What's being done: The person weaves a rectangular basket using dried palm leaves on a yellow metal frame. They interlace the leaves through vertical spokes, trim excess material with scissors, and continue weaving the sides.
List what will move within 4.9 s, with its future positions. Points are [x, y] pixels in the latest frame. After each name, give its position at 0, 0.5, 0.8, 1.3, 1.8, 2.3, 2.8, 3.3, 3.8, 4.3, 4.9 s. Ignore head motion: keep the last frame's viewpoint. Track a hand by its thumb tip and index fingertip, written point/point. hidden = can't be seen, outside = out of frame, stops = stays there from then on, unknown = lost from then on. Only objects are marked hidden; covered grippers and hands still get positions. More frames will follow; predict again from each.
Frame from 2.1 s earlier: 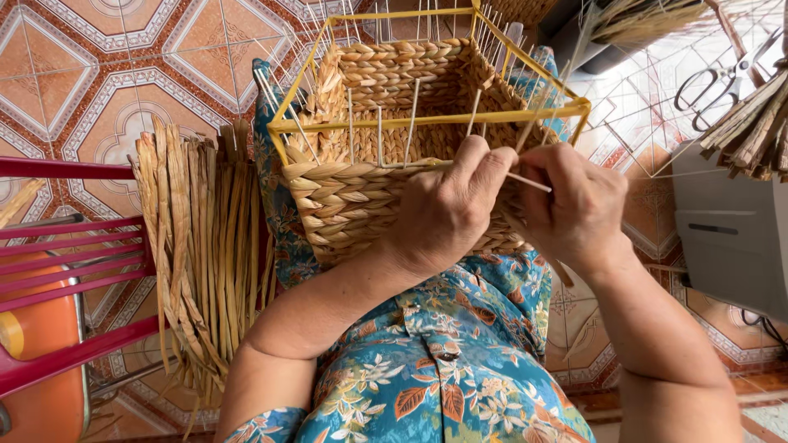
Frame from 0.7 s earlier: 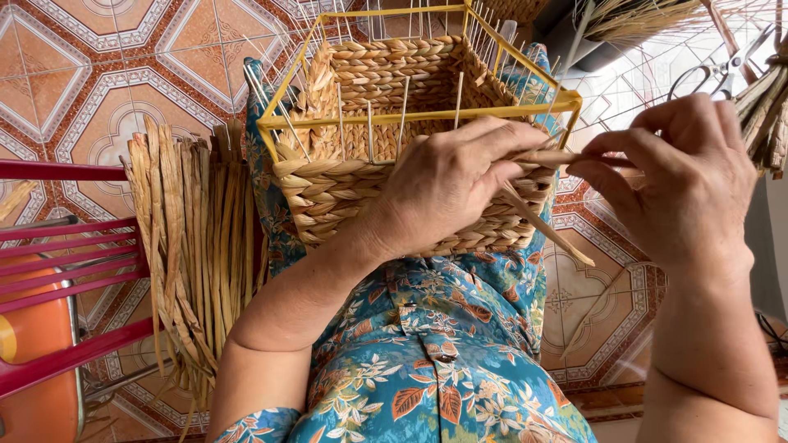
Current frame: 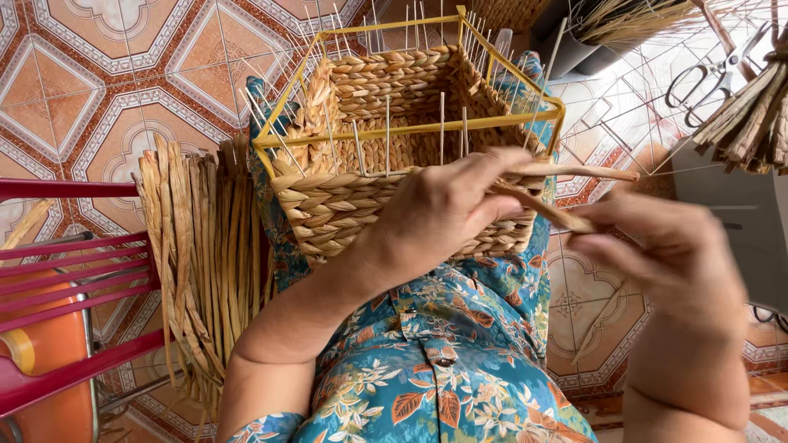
woven basket with yellow metal frame: [400, 145] [428, 132] [427, 134] [427, 128] [404, 150] [411, 149] [426, 133] [411, 135] [407, 147] stops
metal scissors: [720, 71] [720, 71] [720, 71] [720, 71] [720, 71] [720, 71] [720, 71] [713, 68] [721, 78] [595, 190] [515, 168]
short tan weaving strand: [542, 209] [587, 186] [604, 131] [555, 149] [515, 150] [543, 105] [568, 113] [595, 120] stops
short tan weaving strand: [579, 171] [553, 180] [539, 184] [575, 179] [554, 190] [567, 210] [584, 190] stops
left hand: [520, 196]/[516, 158] [515, 166]/[513, 154] [512, 142]/[511, 137] [512, 143]/[508, 116] [540, 203]/[527, 192] [550, 163]/[542, 146] [414, 170]/[424, 153] [296, 207]/[266, 163] [301, 211]/[268, 170] [341, 203]/[333, 183] [483, 114]/[472, 107]
right hand: [570, 236]/[555, 205] [544, 167]/[542, 150] [549, 156]/[562, 128] [594, 153]/[603, 146] [559, 137]/[573, 121] [565, 140]/[572, 96] [600, 157]/[606, 144] [714, 90]/[724, 64] [718, 79]/[742, 62] [594, 227]/[638, 165] [527, 210]/[535, 143]

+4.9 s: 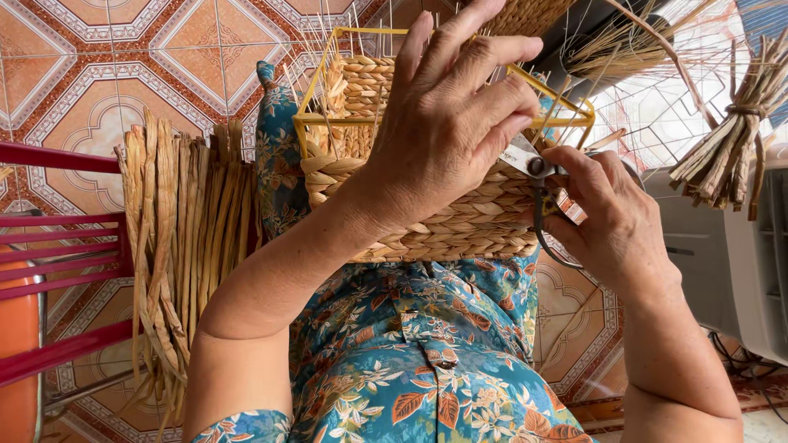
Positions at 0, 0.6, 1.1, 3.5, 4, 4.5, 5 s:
woven basket with yellow metal frame: [431, 148] [431, 148] [432, 153] [415, 146] [428, 138] [440, 141] [448, 133]
metal scissors: [544, 175] [578, 215] [535, 194] [454, 261] [409, 240] [475, 239] [484, 217]
left hand: [521, 120]/[515, 112] [487, 67]/[486, 45] [502, 121]/[486, 107] [352, 93]/[340, 54] [382, 169]/[394, 151] [404, 167]/[428, 155] [468, 155]/[479, 138]
right hand: [538, 219]/[555, 155] [584, 263]/[592, 194] [545, 236]/[539, 172] [485, 266]/[467, 225] [454, 225]/[420, 209] [505, 235]/[491, 221] [492, 224]/[477, 203]

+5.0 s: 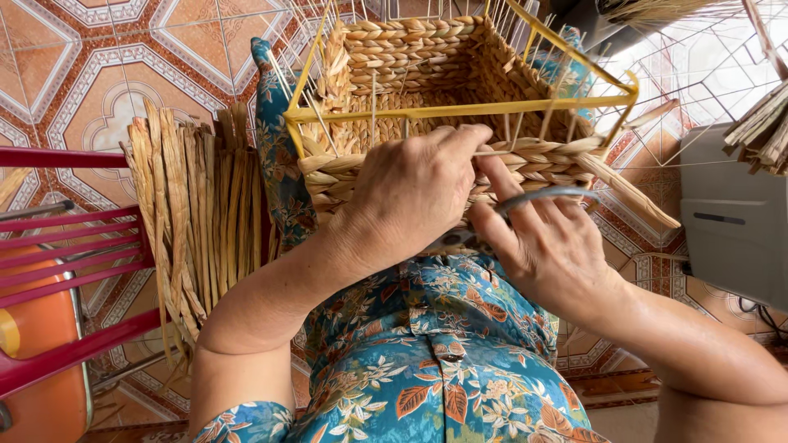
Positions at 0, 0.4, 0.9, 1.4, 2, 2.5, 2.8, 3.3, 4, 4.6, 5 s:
woven basket with yellow metal frame: [441, 129] [436, 138] [452, 135] [462, 135] [463, 122] [462, 114] [440, 117] [410, 121] [464, 110] [478, 112] [469, 114]
metal scissors: [480, 228] [621, 239] [603, 206] [652, 192] [708, 108] [698, 116] [688, 133] [637, 171] [659, 91] [682, 105] [703, 134]
curved tan leaf strip: [763, 37] [763, 37] [763, 37] [763, 37] [763, 37] [763, 37] [763, 37] [763, 37] [763, 37] outside [746, 130]
left hand: [467, 150]/[480, 130] [486, 146]/[477, 146] [485, 157]/[487, 145] [482, 182]/[492, 153] [462, 180]/[477, 169] [445, 183]/[448, 173] [407, 197]/[403, 182] [370, 214]/[366, 206] [454, 184]/[464, 178] [469, 171]/[477, 158] [574, 130]/[594, 110]
right hand: [497, 223]/[479, 201] [583, 223]/[622, 217] [550, 218]/[586, 201] [616, 195]/[631, 187] [673, 113]/[713, 106] [712, 109]/[713, 112] [682, 149]/[702, 131] [629, 186]/[656, 170] [653, 100]/[679, 84] [659, 97]/[678, 92] [676, 131]/[706, 123]

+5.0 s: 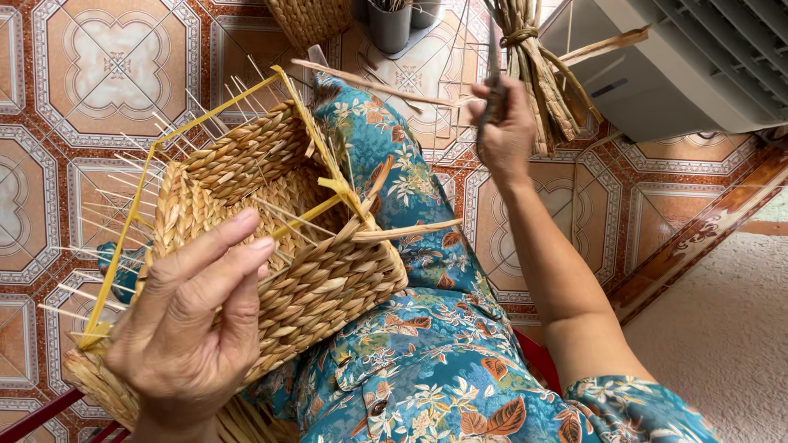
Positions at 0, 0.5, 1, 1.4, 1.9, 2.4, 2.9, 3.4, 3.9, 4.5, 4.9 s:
metal scissors: [494, 81] [565, 72] [548, 75] [548, 81] [537, 70] [499, 24] [581, 11] [600, 162] [515, 91] [492, 158] [458, 258]
tied bundle of dried leaves: [532, 64] [532, 64] [535, 66] [520, 66] [517, 54] [498, 56] [549, 63] [539, 216] hidden hidden hidden
long dried leaf strip: hidden hidden hidden hidden [504, 112] [498, 117] [540, 219] [193, 251] [106, 352] [218, 412] outside
curved tan leaf strip: [468, 103] [511, 256] stops
left hand: [266, 256]/[256, 243] [488, 263]/[504, 239] [533, 213]/[531, 192] [538, 149]/[536, 157] [517, 123]/[523, 137] [517, 145]/[521, 155] [499, 315]/[507, 309] [345, 359]/[348, 341] [293, 408]/[250, 390] [296, 434]/[310, 405] outside/[346, 442]
right hand: [473, 92]/[488, 72] [537, 87]/[575, 83] [542, 101]/[560, 86] [518, 109]/[538, 93] [515, 98]/[526, 83] [504, 50]/[519, 34] [541, 28]/[584, 14] [583, 182]/[590, 157] [497, 105]/[527, 76] [474, 244]/[466, 236] [338, 413]/[336, 400]

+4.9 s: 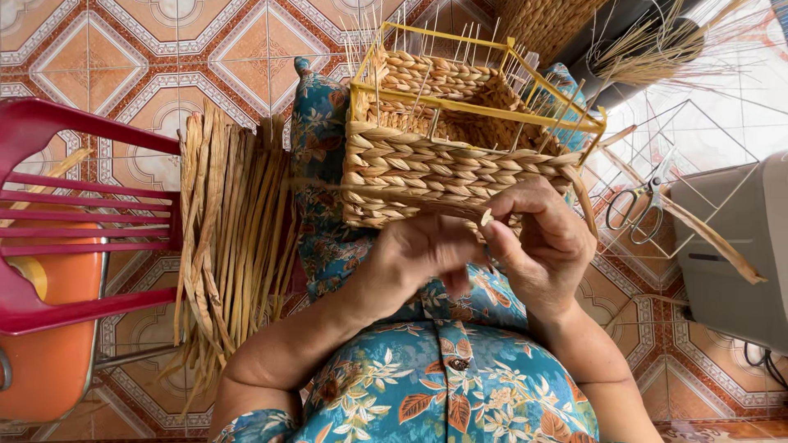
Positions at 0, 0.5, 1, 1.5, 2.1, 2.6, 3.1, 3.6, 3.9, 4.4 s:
long dried leaf strip: [400, 199] [454, 204] [458, 216] [461, 214] [463, 213] [440, 186] [431, 180] [406, 185] [429, 187] [396, 168]
left hand: [464, 254]/[477, 247] [448, 226]/[435, 211] [450, 225]/[440, 220] [455, 220]/[442, 208] [453, 210]/[444, 204] [412, 176]/[428, 168] [410, 185]/[425, 170] [380, 183]/[400, 166] [428, 197]/[426, 163] [363, 162]/[391, 151]
right hand: [486, 223]/[498, 211] [471, 222]/[480, 211] [471, 224]/[476, 220] [484, 216]/[482, 215] [478, 199]/[478, 197] [520, 176]/[513, 174] [513, 168]/[500, 170] [496, 151]/[466, 149] [506, 168]/[478, 165] [553, 143]/[515, 147]

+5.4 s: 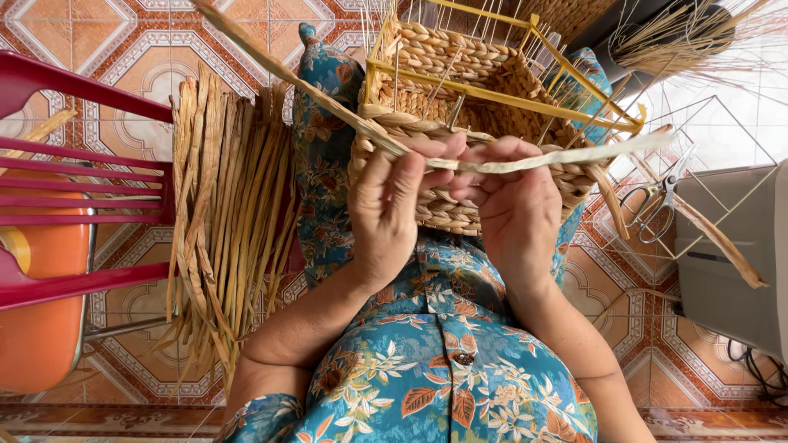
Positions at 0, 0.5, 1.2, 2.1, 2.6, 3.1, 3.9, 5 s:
metal scissors: [662, 190] [662, 190] [662, 190] [662, 190] [662, 190] [662, 190] [646, 179] [530, 207]
long dried leaf strip: [431, 162] [449, 162] [450, 151] [363, 102] [538, 150] [523, 210] [496, 197] [501, 177]
thin pale split leaf strip: hidden hidden hidden [734, 189] outside stops
left hand: [414, 160]/[441, 155] [427, 171]/[429, 134] [386, 138]/[416, 137] [393, 161]/[410, 150] [482, 243]/[496, 245] [445, 257]/[455, 243] [506, 193]/[506, 191] [495, 179]/[494, 168]
right hand: [519, 171]/[501, 153] [530, 156]/[510, 151] [543, 151]/[528, 145] [670, 244]/[672, 224] [613, 226]/[587, 208] [527, 209]/[515, 206] [622, 196]/[658, 180] [486, 251]/[545, 184]

